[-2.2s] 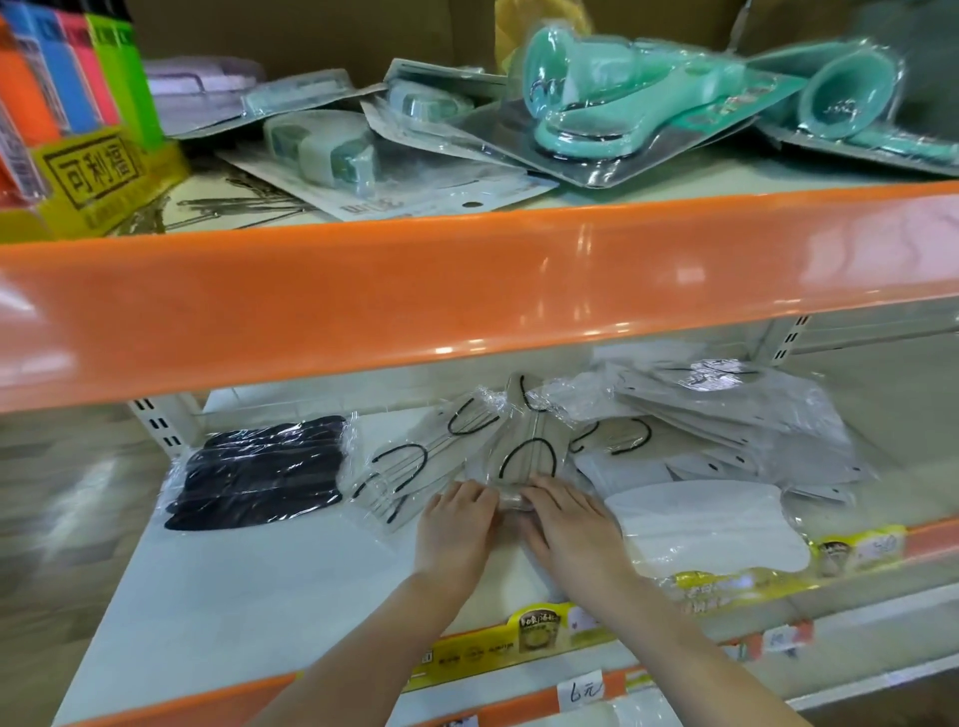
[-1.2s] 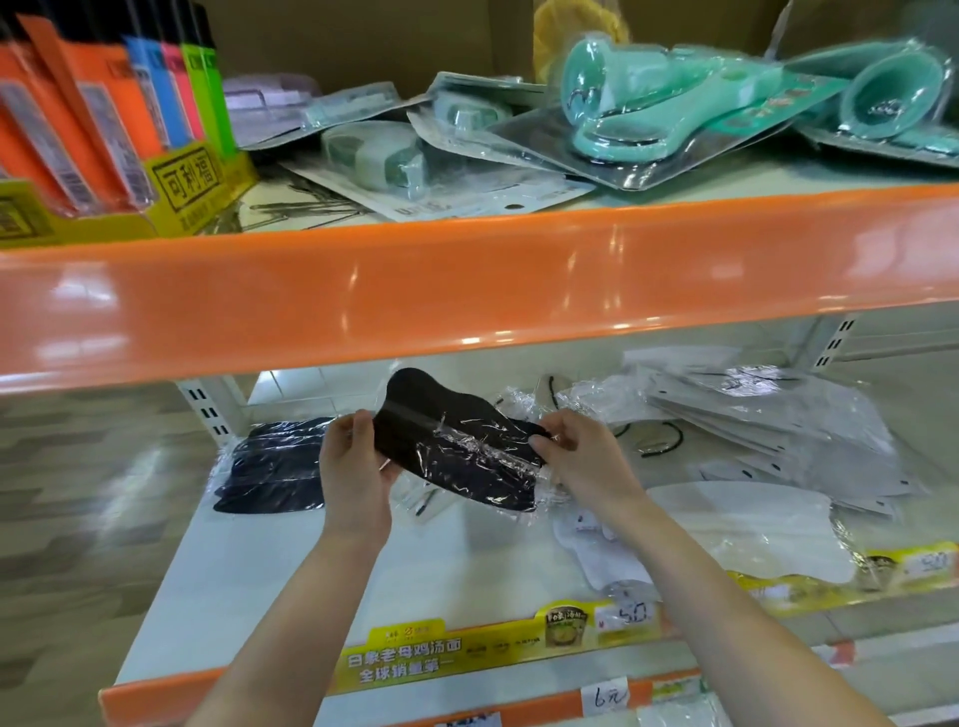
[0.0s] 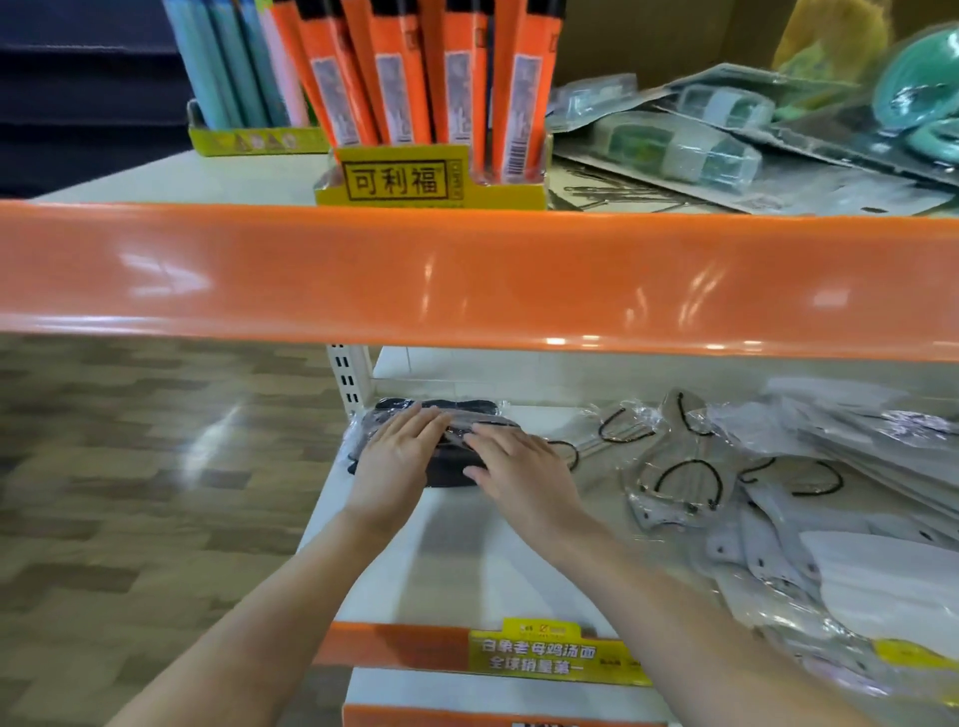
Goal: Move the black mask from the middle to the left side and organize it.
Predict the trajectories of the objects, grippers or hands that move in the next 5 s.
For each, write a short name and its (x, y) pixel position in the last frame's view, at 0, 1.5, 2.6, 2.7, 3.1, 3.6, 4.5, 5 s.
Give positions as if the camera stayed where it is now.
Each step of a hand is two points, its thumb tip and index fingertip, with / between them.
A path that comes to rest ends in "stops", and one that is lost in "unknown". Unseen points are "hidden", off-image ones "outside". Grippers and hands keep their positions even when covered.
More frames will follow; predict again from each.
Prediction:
black mask in clear wrapper: (450, 438) (425, 456) (416, 468) (416, 468) (416, 468) (416, 468) (416, 468) hidden
black mask in clear wrapper: hidden hidden hidden hidden (660, 510) (657, 456) (562, 485) (485, 447)
left hand: (413, 469)/(442, 425) (423, 476)/(421, 460) (656, 559)/(649, 546) (653, 571)/(654, 551) (653, 535)/(654, 530) (605, 397)/(610, 403) (520, 466)/(519, 465) (465, 440)/(468, 438)
right hand: (475, 497)/(473, 457) (443, 478)/(444, 464) (673, 577)/(666, 529) (672, 578)/(665, 527) (673, 575)/(671, 531) (687, 467)/(693, 459) (622, 524)/(612, 505) (550, 457)/(523, 440)

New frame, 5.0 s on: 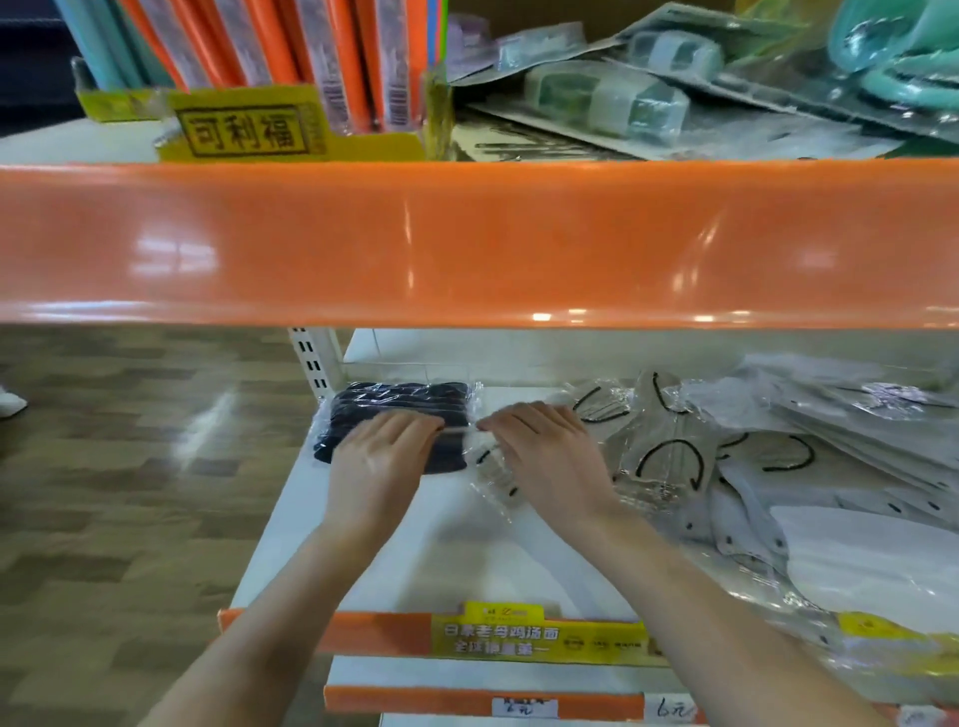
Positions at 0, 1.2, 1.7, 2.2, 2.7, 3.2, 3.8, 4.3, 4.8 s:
black mask in clear wrapper: (451, 432) (401, 454) (384, 452) (357, 456) stops
black mask in clear wrapper: hidden hidden hidden hidden hidden hidden (714, 490) (760, 473) (690, 425)
left hand: (425, 426)/(430, 423) (383, 479)/(387, 471) (419, 477)/(433, 468) (596, 520)/(603, 515) (657, 544)/(654, 527) (656, 487)/(649, 486) (672, 497)/(669, 475) (708, 442)/(712, 436) (582, 357)/(596, 362)
right hand: (515, 441)/(486, 424) (405, 481)/(413, 452) (445, 471)/(443, 443) (626, 520)/(614, 506) (663, 570)/(694, 514) (689, 526)/(702, 520) (717, 476)/(714, 492) (740, 417)/(707, 433) (689, 444)/(678, 444)

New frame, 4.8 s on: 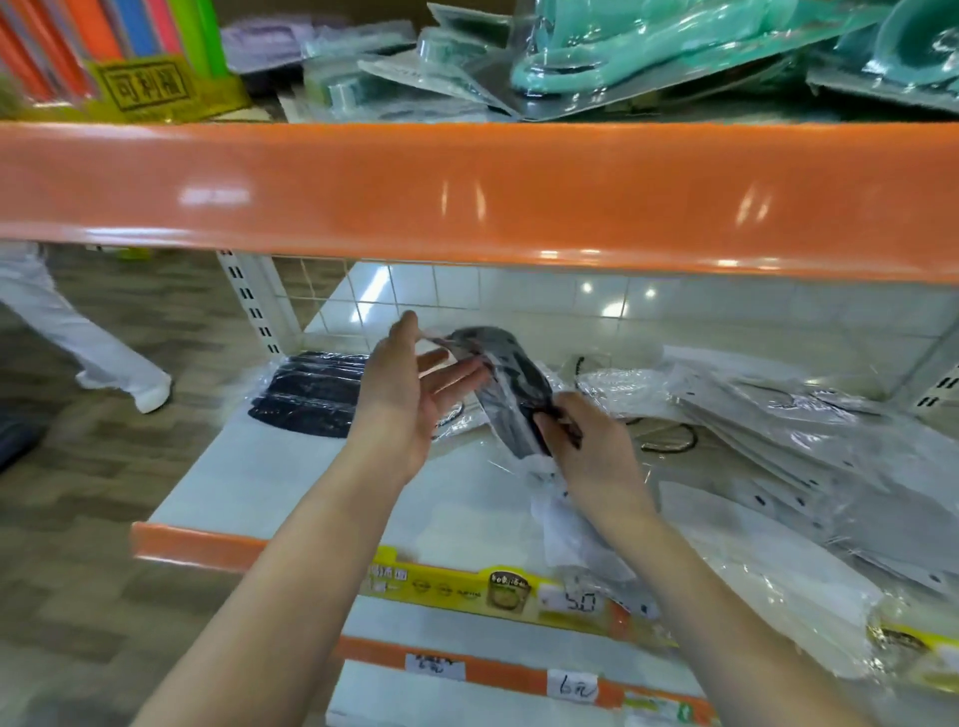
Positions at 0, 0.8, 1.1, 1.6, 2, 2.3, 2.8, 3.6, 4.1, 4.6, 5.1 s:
black mask in clear wrapper: (506, 387) (383, 406) (310, 407) (296, 400) (310, 410) (313, 404) (309, 413) (305, 423) stops
left hand: (419, 320)/(444, 328) (316, 389)/(315, 382) (265, 373)/(273, 362) (250, 404)/(279, 400) (267, 454)/(290, 439) (268, 472)/(291, 429) (297, 436)/(296, 435) (413, 461)/(431, 460) (549, 498)/(556, 485) (536, 415)/(530, 431) (517, 393)/(529, 392)
right hand: (539, 414)/(532, 413) (404, 465)/(411, 430) (371, 427)/(359, 407) (332, 420)/(316, 404) (332, 447)/(328, 434) (345, 436)/(333, 419) (315, 438)/(341, 413) (445, 459)/(454, 450) (571, 527)/(592, 487) (572, 520)/(589, 475) (591, 463)/(599, 447)

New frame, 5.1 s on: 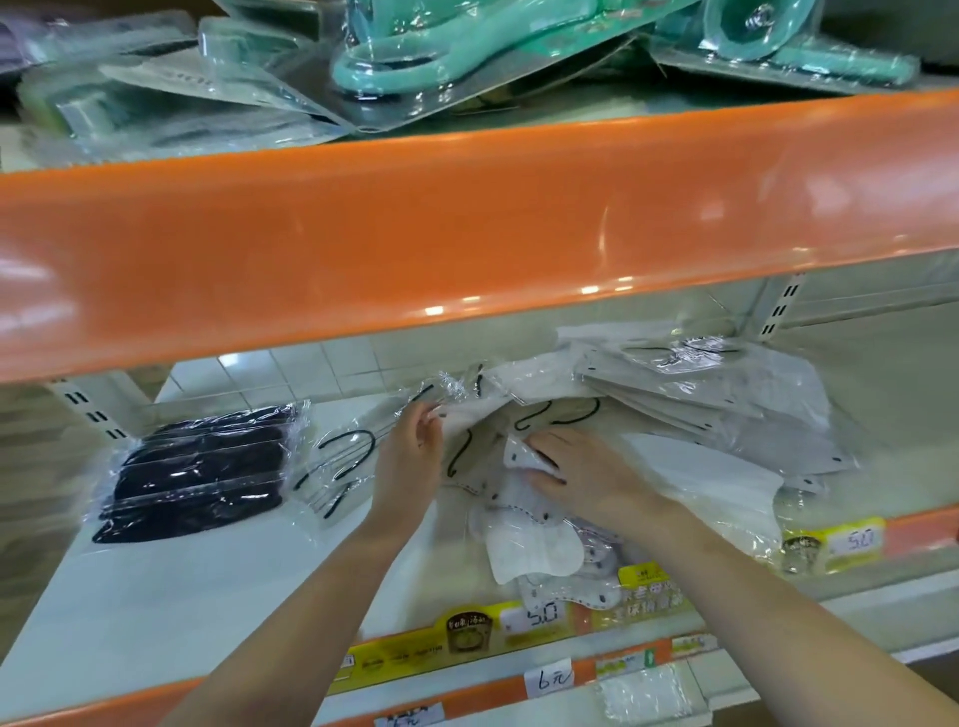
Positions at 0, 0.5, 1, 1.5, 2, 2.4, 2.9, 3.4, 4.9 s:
black mask in clear wrapper: hidden (544, 441) (553, 459) (522, 460) (489, 444) (400, 419) (196, 468) (141, 520) (113, 525)
left hand: (432, 414)/(444, 409) (557, 527)/(548, 477) (555, 456)/(543, 461) (494, 462)/(520, 457) (450, 388)/(494, 404) (368, 441)/(377, 431) (175, 484)/(213, 458) (137, 559)/(181, 534) (221, 529)/(242, 524)
right hand: (523, 465)/(526, 445) (546, 414)/(571, 442) (565, 417)/(552, 440) (557, 439)/(537, 434) (510, 418)/(508, 360) (487, 417)/(461, 402) (301, 469)/(271, 452) (249, 535)/(227, 526) (244, 517)/(259, 498)

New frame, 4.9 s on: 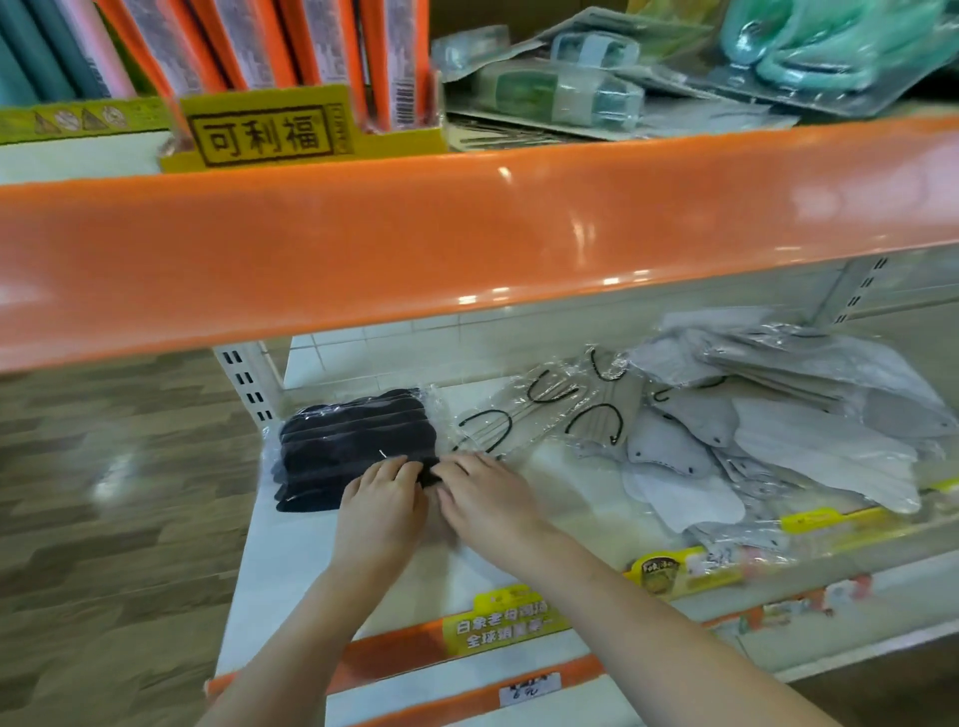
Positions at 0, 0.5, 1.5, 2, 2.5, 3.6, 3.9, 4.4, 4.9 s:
black mask in clear wrapper: (360, 480) (408, 471) (408, 471) (408, 471) (408, 471) (408, 471) hidden hidden hidden
black mask in clear wrapper: hidden hidden (701, 428) (724, 379) (649, 394) (453, 466) (405, 446) (352, 474) (346, 471)
left hand: (415, 493)/(418, 492) (564, 484)/(564, 484) (649, 484)/(645, 447) (632, 376)/(644, 384) (529, 400)/(527, 389) (380, 443)/(343, 411) (378, 443)/(372, 444) (328, 528)/(348, 501) (338, 539)/(350, 504)
right hand: (440, 480)/(436, 467) (612, 478)/(595, 464) (684, 431)/(675, 436) (693, 402)/(697, 376) (687, 396)/(684, 393) (501, 466)/(493, 457) (459, 428)/(439, 415) (413, 485)/(403, 485) (408, 493)/(406, 494)

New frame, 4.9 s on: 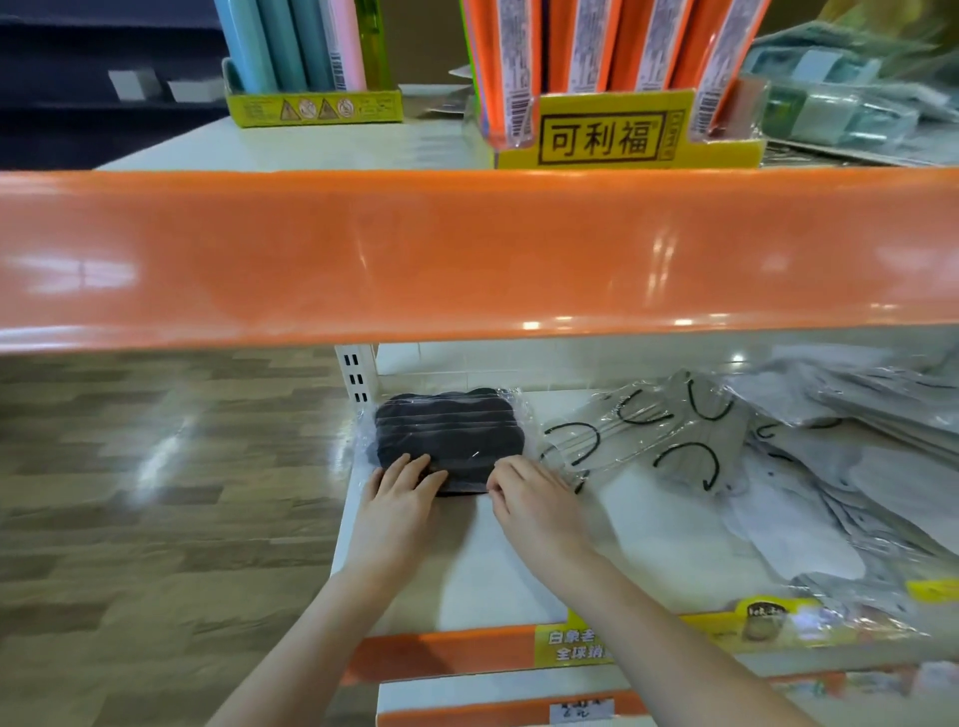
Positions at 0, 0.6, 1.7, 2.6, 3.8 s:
black mask in clear wrapper: (454, 463) (458, 467) (574, 480) stops
white mask in clear wrapper: (907, 487) (907, 487) (902, 496) (888, 472) (929, 492)
left hand: (419, 527)/(434, 494) (477, 482)/(470, 485) (898, 534)/(870, 521) (832, 503)/(812, 495) (796, 553)/(791, 516)
right hand: (493, 493)/(492, 493) (508, 482)/(507, 459) (942, 544)/(929, 525) (901, 488)/(882, 468) (883, 512)/(869, 501)

